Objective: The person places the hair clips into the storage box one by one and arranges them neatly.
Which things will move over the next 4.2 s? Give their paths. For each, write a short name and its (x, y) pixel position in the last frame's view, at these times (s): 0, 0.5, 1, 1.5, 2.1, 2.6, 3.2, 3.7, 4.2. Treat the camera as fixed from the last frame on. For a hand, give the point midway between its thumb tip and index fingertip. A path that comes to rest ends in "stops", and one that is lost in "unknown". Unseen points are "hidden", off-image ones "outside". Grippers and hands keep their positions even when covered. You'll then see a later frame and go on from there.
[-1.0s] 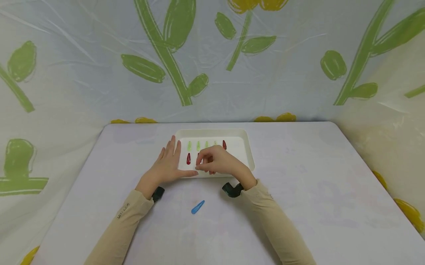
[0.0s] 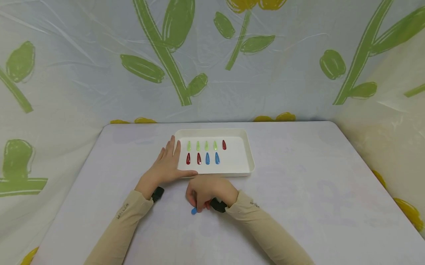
blue hair clip: (196, 209) (189, 206) (187, 203) (185, 199) (193, 175) (208, 155) (222, 146) (227, 145) (228, 152)
right hand: (198, 211) (193, 208) (187, 203) (185, 199) (193, 178) (208, 157) (223, 146) (228, 145) (228, 152)

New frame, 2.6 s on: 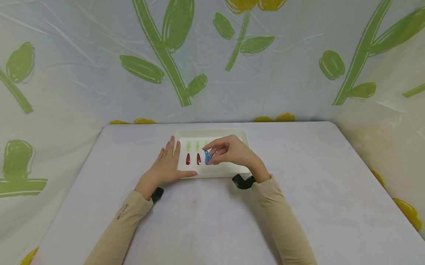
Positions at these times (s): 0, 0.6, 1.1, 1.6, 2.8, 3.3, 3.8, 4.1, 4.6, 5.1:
blue hair clip: (208, 155) (222, 147) (227, 146) (228, 153) (224, 159) stops
right hand: (208, 158) (222, 147) (227, 146) (227, 153) (224, 161) stops

